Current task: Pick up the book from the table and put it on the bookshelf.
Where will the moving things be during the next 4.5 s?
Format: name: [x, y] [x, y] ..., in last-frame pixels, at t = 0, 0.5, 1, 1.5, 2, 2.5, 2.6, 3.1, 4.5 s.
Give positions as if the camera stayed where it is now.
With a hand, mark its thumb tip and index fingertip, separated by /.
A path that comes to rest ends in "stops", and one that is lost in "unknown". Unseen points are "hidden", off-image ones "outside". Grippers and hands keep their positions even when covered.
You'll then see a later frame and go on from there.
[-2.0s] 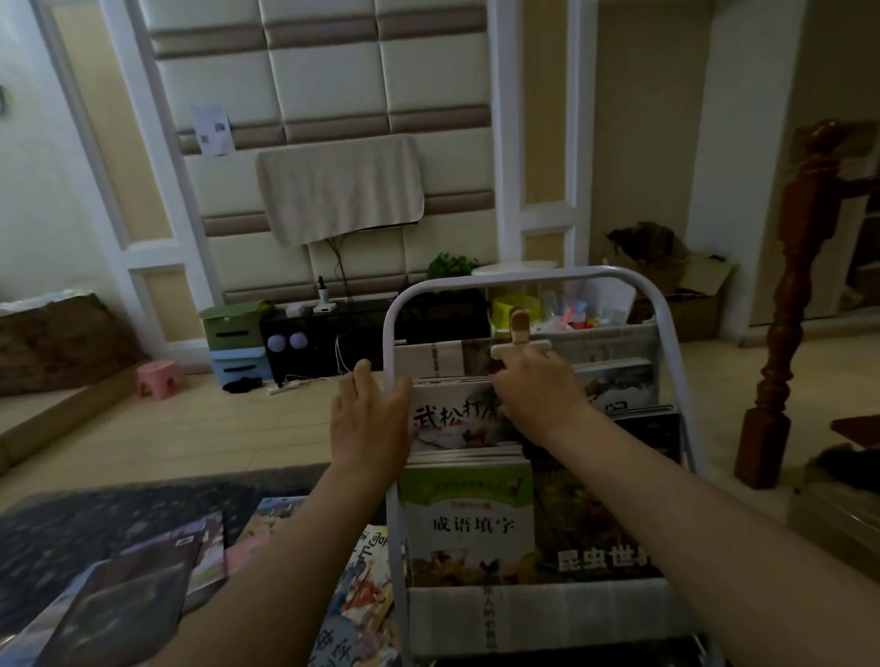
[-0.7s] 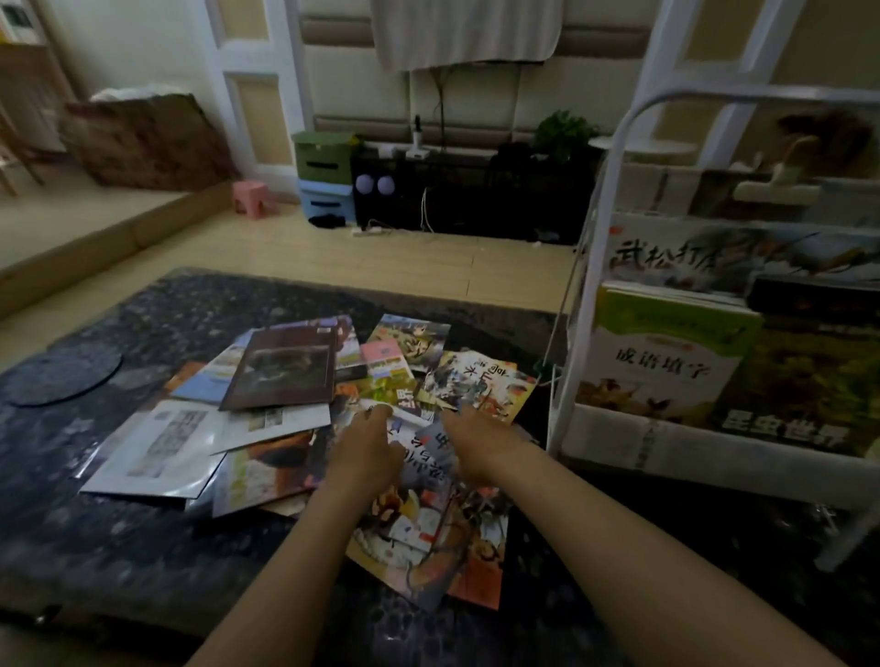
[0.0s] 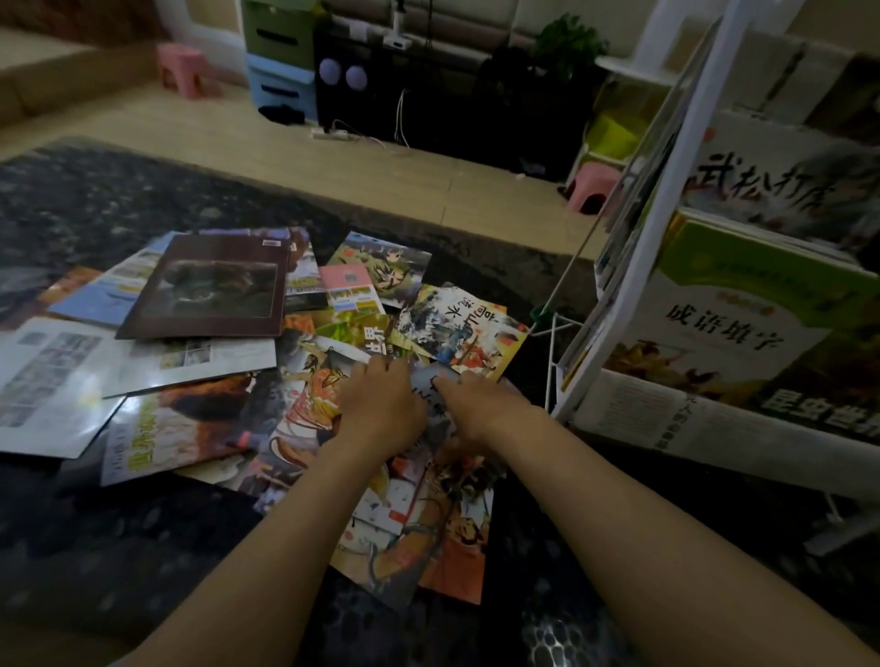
grey picture book 岳母刺字: [432, 402] [428, 406] [407, 413] [402, 418] [404, 351] [751, 126] [807, 121] [749, 206] [711, 223]
left hand: [415, 390]/[401, 356] [404, 380]/[412, 351] [363, 359]/[377, 341] [355, 342]/[374, 328] [398, 268]/[428, 228] outside outside outside [858, 197]/[867, 158]
right hand: [442, 455]/[444, 398] [438, 459]/[444, 378] [425, 421]/[449, 340] [450, 397]/[456, 334] [553, 317]/[548, 236] outside outside outside outside

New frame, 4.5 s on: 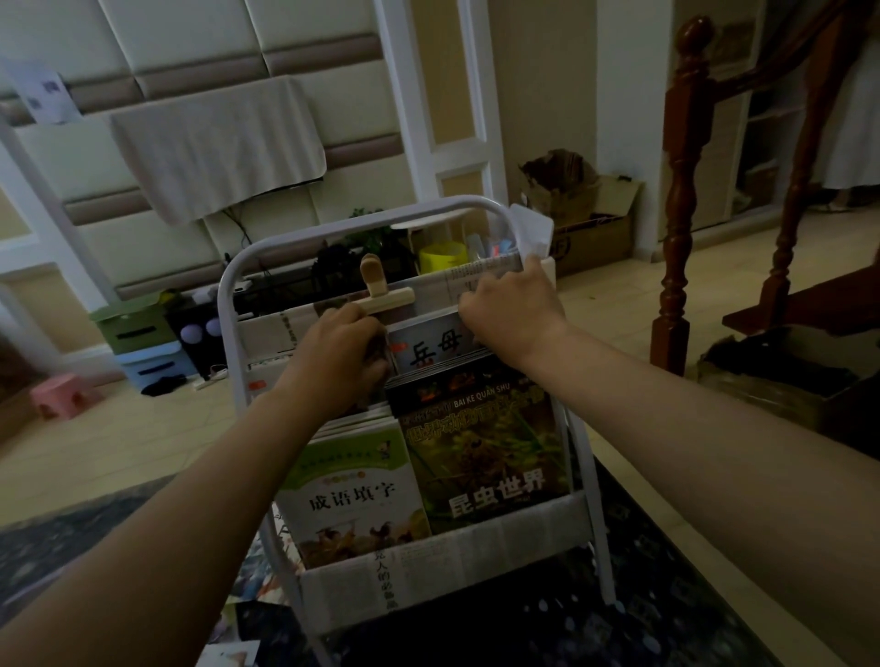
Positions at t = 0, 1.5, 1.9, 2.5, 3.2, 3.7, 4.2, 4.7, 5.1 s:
white and orange picture book 梁山伯与祝英台: [227, 655] [227, 655] outside outside outside [192, 583] [215, 639] [223, 580] [277, 374]
left hand: [386, 360]/[382, 333] outside outside outside outside/[31, 658] outside [46, 652]/outside [50, 611]/[29, 580] [111, 368]/[102, 309]
right hand: [492, 307]/[489, 303] [92, 643]/[102, 607] outside/[211, 656] outside/[216, 635] outside/[173, 602] [169, 560]/[157, 551] [45, 632]/[55, 603] [150, 572]/[124, 543] [236, 348]/[199, 318]

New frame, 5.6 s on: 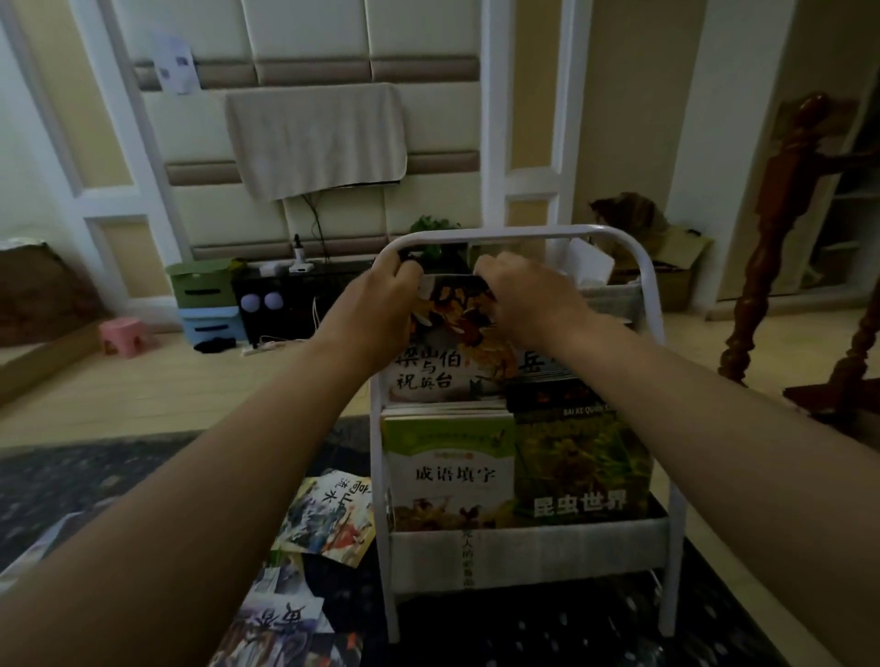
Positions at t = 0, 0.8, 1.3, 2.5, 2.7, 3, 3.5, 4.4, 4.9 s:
white and orange picture book 梁山伯与祝英台: [454, 341] [437, 371] [418, 371] [431, 368] stops
yellow and white picture book 高山流水: [327, 516] [327, 516] [327, 516] [315, 510] [312, 511] [291, 496] [222, 554] [178, 587] [173, 580]
left hand: [406, 311]/[411, 281] [387, 370]/[385, 356] [377, 381]/[391, 328] [229, 596]/[237, 567] [227, 590]/[235, 567] [204, 572]/[219, 559] [196, 593]/[184, 573] [179, 575]/[134, 507] [162, 571]/[145, 507]
right hand: [485, 298]/[477, 283] [473, 355]/[473, 339] [449, 358]/[453, 336] [339, 551]/[345, 514] [336, 549]/[338, 517] [320, 514]/[321, 508] [294, 534]/[262, 541] [269, 549]/[232, 515] [261, 550]/[214, 494]

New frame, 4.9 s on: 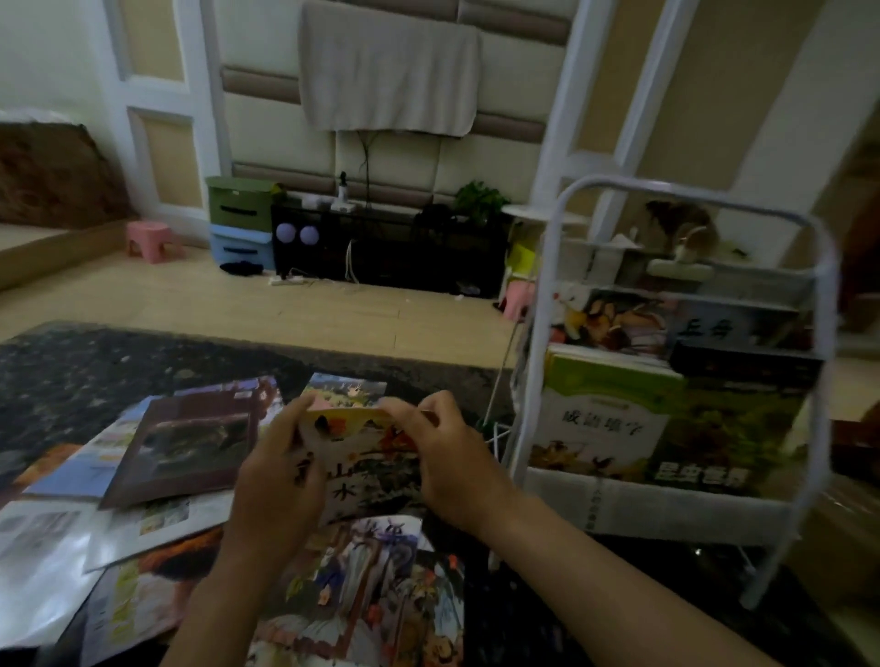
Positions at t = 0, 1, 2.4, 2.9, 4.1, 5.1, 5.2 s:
yellow and white picture book 高山流水: [364, 465] [804, 279] [699, 324] [750, 326] stops
brown and lilac picture book 黄香温席: [351, 584] [351, 584] [351, 584] [351, 584] [347, 572] [329, 493] [330, 486]
left hand: [319, 459]/[314, 394] [739, 265]/[786, 207] [659, 327]/[670, 283] [567, 299]/[577, 260] [341, 527]/[325, 491] [270, 473]/[265, 443] [266, 471]/[255, 451]
right hand: [411, 458]/[383, 395] [871, 274]/[877, 210] [773, 329]/[751, 310] [651, 310]/[645, 287] [382, 574]/[389, 512] [378, 507]/[392, 488] [385, 493]/[394, 474]

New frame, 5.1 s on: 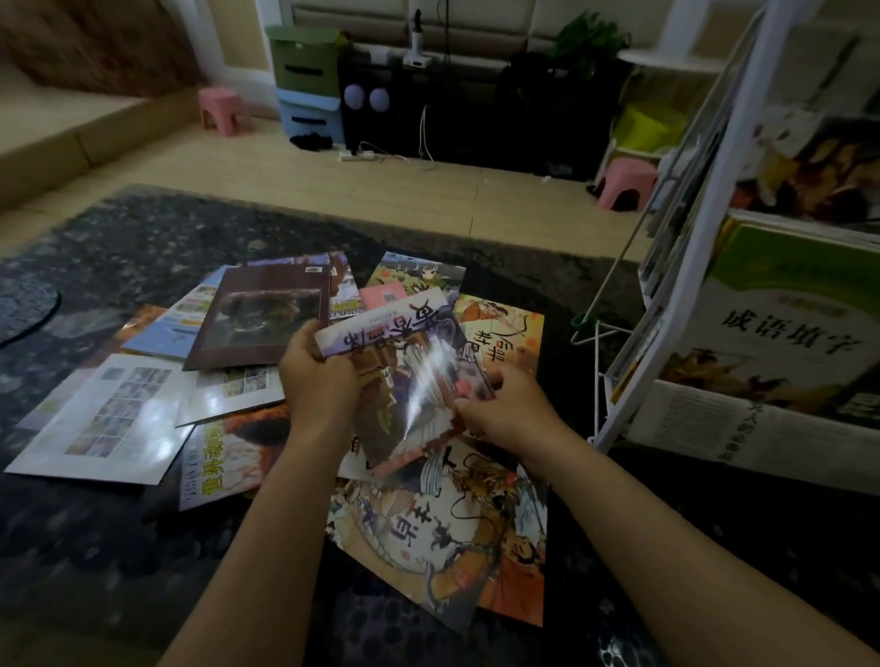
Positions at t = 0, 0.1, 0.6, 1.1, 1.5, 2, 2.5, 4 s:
brown and lilac picture book 黄香温席: [406, 381] [406, 373] [444, 335] [427, 373] [482, 338] outside outside [842, 172]
left hand: [342, 353]/[335, 319] [338, 350]/[325, 328] [394, 342]/[343, 282] [383, 354]/[400, 290] [405, 314]/[418, 260] outside [862, 63]/outside [779, 155]/[811, 82]
right hand: [458, 401]/[474, 382] [467, 387]/[478, 367] [474, 265]/[456, 254] [451, 346]/[439, 321] [515, 301]/[510, 265] outside outside outside

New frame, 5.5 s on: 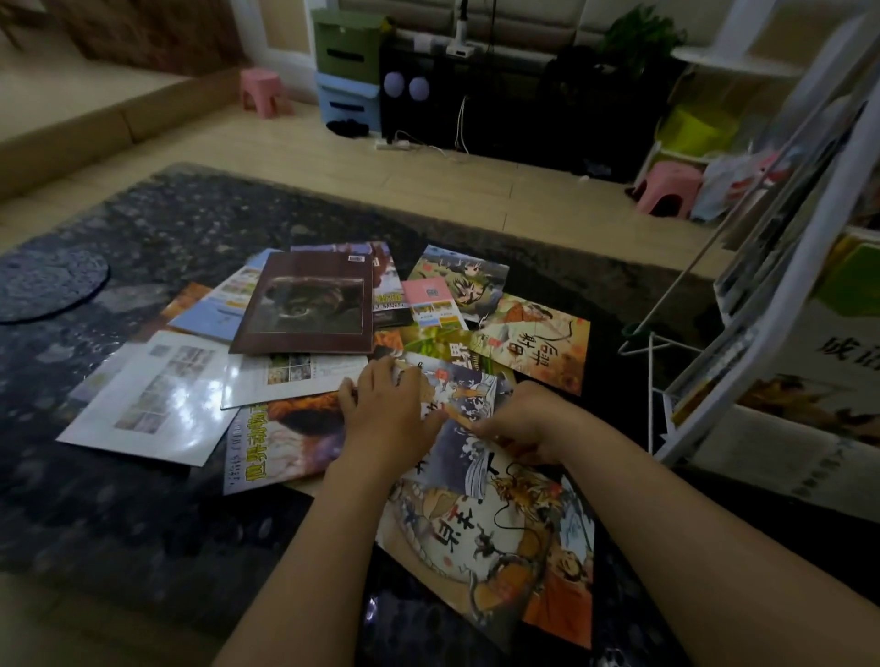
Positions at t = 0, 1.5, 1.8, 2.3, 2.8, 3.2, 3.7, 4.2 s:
blue and black picture book 盘古开天辟地: [451, 426] [477, 396] [477, 399] [828, 294] hidden outside outside outside
left hand: [444, 400]/[417, 366] [422, 409]/[440, 339] [413, 405]/[428, 328] [619, 196]/[757, 74] outside outside outside outside
right hand: [466, 427]/[478, 417] [521, 433]/[506, 413] [506, 425]/[512, 422] [718, 214]/[778, 22] unknown

